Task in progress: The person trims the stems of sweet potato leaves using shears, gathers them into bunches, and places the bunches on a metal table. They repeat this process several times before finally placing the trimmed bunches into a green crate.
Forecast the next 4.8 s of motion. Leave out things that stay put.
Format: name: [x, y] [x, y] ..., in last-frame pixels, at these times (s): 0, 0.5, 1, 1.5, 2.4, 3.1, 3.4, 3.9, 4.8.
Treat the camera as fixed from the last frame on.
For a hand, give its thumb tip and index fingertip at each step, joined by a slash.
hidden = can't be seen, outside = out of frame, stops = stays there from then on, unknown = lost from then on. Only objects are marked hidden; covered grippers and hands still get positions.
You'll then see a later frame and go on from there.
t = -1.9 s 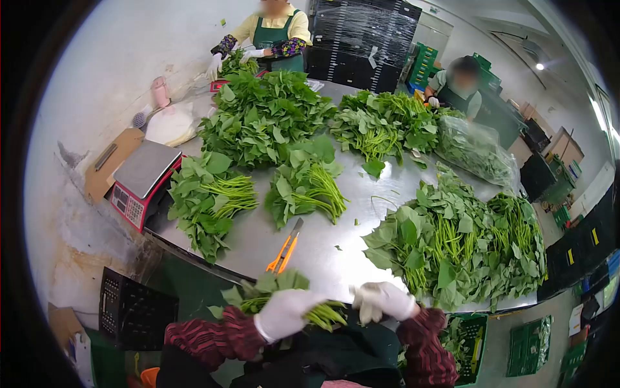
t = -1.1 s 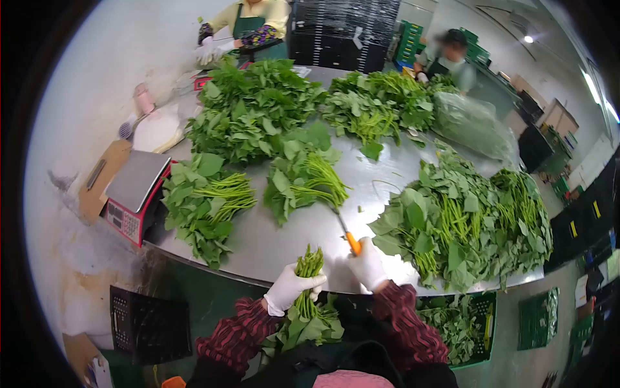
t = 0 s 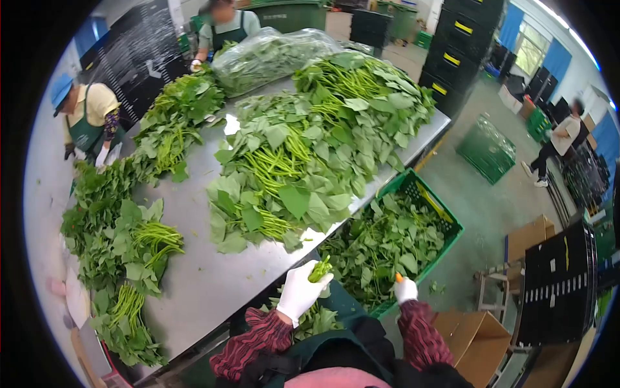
orange utility knife: [398, 277] [322, 280] [293, 289] [282, 274] [269, 257] [262, 243] [261, 248] [266, 254] [282, 290]
bunch of sweet potato leaves: [312, 303] [291, 303] [283, 318] [118, 258] [142, 239] [137, 212] [134, 207] [137, 212] [137, 212]
small pile of sweet potato leaves: [143, 244] [143, 244] [143, 244] [143, 244] [153, 245] [152, 226] [151, 225] [146, 235] [146, 235]
left hand: [330, 274]/[325, 274] [323, 282]/[323, 273] [305, 318]/[308, 290] [137, 261]/[138, 246] [164, 248]/[177, 224] [162, 212]/[159, 179] [157, 202]/[156, 175] [185, 175]/[188, 167] [211, 279]/[210, 276]
right hand: [395, 279]/[398, 281] [306, 283]/[317, 264] [289, 289]/[293, 283] [282, 275]/[281, 273] [272, 268]/[273, 267] [266, 255]/[269, 255] [265, 261]/[269, 255] [271, 266]/[272, 260] [287, 289]/[291, 288]

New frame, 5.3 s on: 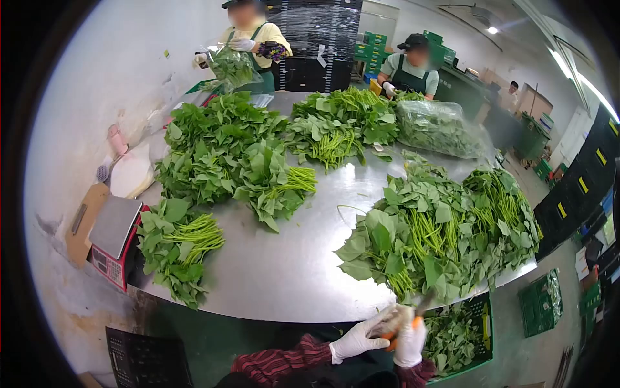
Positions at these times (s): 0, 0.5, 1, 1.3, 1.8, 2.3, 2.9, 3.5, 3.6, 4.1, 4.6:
orange utility knife: [414, 321] [249, 273] [244, 274] stops
bunch of sweet potato leaves: hidden hidden [391, 259] [409, 255] [392, 235] [366, 253] [324, 229] [347, 244] [363, 246] [387, 263] [363, 258]
left hand: [389, 340]/[394, 310] [249, 289]/[241, 263] [314, 294]/[316, 279] [368, 301]/[375, 290] [402, 283]/[404, 278] [382, 286]/[388, 283] [343, 267]/[350, 265] [367, 294]/[367, 293] [378, 302]/[378, 298] [381, 309]/[382, 310] [372, 296]/[378, 301]
right hand: [409, 310]/[397, 309] [396, 297]/[400, 297] [413, 269]/[418, 277] [422, 263]/[424, 271] [417, 286]/[409, 295] [399, 292]/[400, 297] [485, 304]/[489, 311] [386, 302]/[389, 310] [381, 308]/[387, 311] [387, 305]/[383, 307] [400, 316]/[397, 319]

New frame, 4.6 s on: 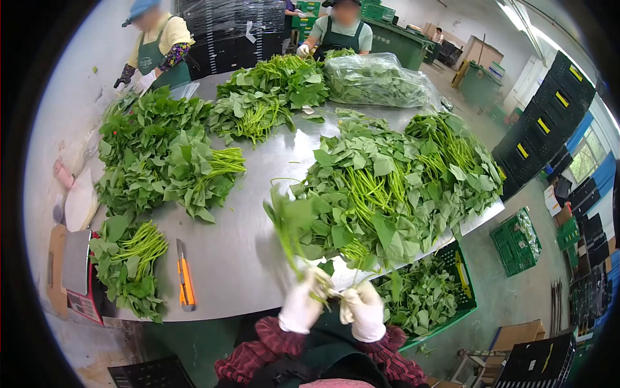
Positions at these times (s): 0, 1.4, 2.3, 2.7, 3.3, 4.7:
bunch of sweet potato leaves: [294, 233] [249, 226] [293, 238] [261, 220] [304, 218] [298, 231]
left hand: [314, 273]/[321, 277] [288, 264]/[291, 258] [321, 275]/[329, 276] [277, 250]/[287, 252] [317, 273]/[321, 268] [321, 273]/[327, 275]
right hand: [348, 290]/[347, 294] [375, 242]/[363, 253] [335, 267]/[333, 264] [403, 289]/[384, 289] [428, 258]/[432, 260] [322, 284]/[333, 282]

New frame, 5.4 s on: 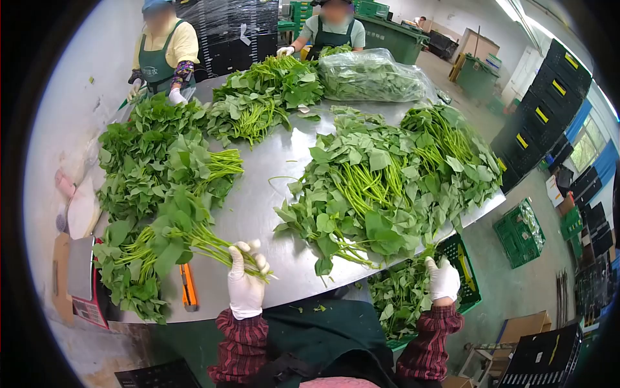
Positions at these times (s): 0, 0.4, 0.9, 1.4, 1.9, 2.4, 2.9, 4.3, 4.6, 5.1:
bunch of sweet potato leaves: [199, 237] [216, 235] [272, 223] [222, 240] [219, 229] [241, 236] [265, 229] [274, 235] [272, 233] [291, 242]
left hand: [230, 246]/[244, 247] [258, 258]/[266, 254] [320, 257]/[324, 251] [255, 245]/[271, 253] [265, 255]/[273, 252] [299, 260]/[300, 255] [297, 262]/[303, 260] [298, 269]/[307, 269] [287, 265]/[300, 270] [306, 276]/[318, 283]
right hand: [431, 259]/[440, 263] [354, 246]/[354, 239] [328, 272]/[332, 273] [458, 251]/[467, 253] [355, 263]/[365, 262] [316, 273]/[324, 274] [346, 266]/[344, 272] [318, 279]/[315, 282] [319, 270]/[316, 276] [313, 267]/[314, 274]

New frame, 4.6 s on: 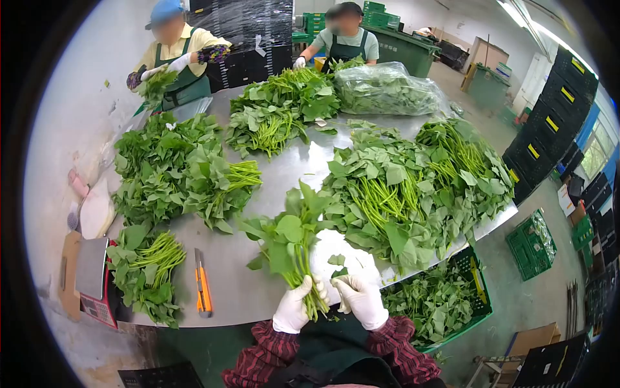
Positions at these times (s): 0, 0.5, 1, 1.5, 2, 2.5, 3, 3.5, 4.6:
bunch of sweet potato leaves: [292, 244] [310, 254] [291, 251] [315, 248] [315, 242] [255, 246] [254, 234] [247, 247] [253, 246]
large handful of leafy stems: hidden hidden hidden hidden hidden [383, 200] [383, 200] [383, 200] [371, 155]
left hand: [306, 276]/[318, 280] [324, 287]/[335, 294] [312, 277]/[316, 279] [335, 290]/[341, 293] [321, 288]/[329, 291] [295, 276]/[295, 269] [283, 269]/[294, 274] [280, 271]/[284, 279] [287, 275]/[290, 281]
right hand: [337, 281]/[333, 287] [331, 278]/[332, 284] [335, 297]/[333, 299] [340, 279]/[344, 275] [444, 244]/[442, 252] [327, 272]/[334, 263] [426, 308]/[437, 306] [403, 218]/[416, 221] [406, 170]/[417, 177]

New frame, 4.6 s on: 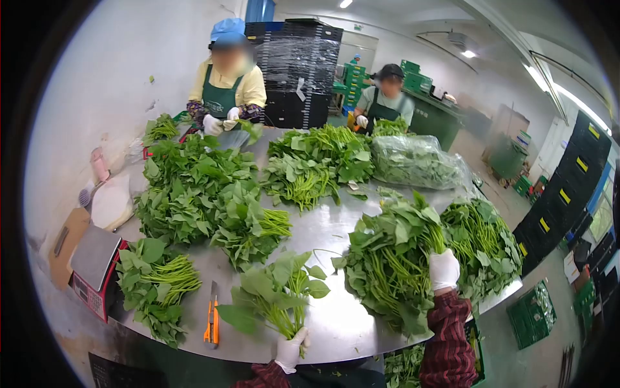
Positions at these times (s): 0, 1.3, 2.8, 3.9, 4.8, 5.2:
bunch of sweet potato leaves: [277, 296] [276, 295] [293, 298] [292, 301] [324, 314] [287, 304]
large handful of leafy stems: [405, 233] [382, 277] [365, 300] stops
left hand: [306, 329]/[307, 334] [304, 326]/[307, 331] [323, 336]/[325, 336] [323, 323]/[323, 321] [345, 342]/[350, 337] [317, 328]/[321, 321]
right hand: [432, 249]/[440, 256] [380, 308]/[386, 311] [431, 320]/[428, 328] [447, 322]/[433, 335] [377, 349]/[374, 352] [452, 336]/[453, 342]

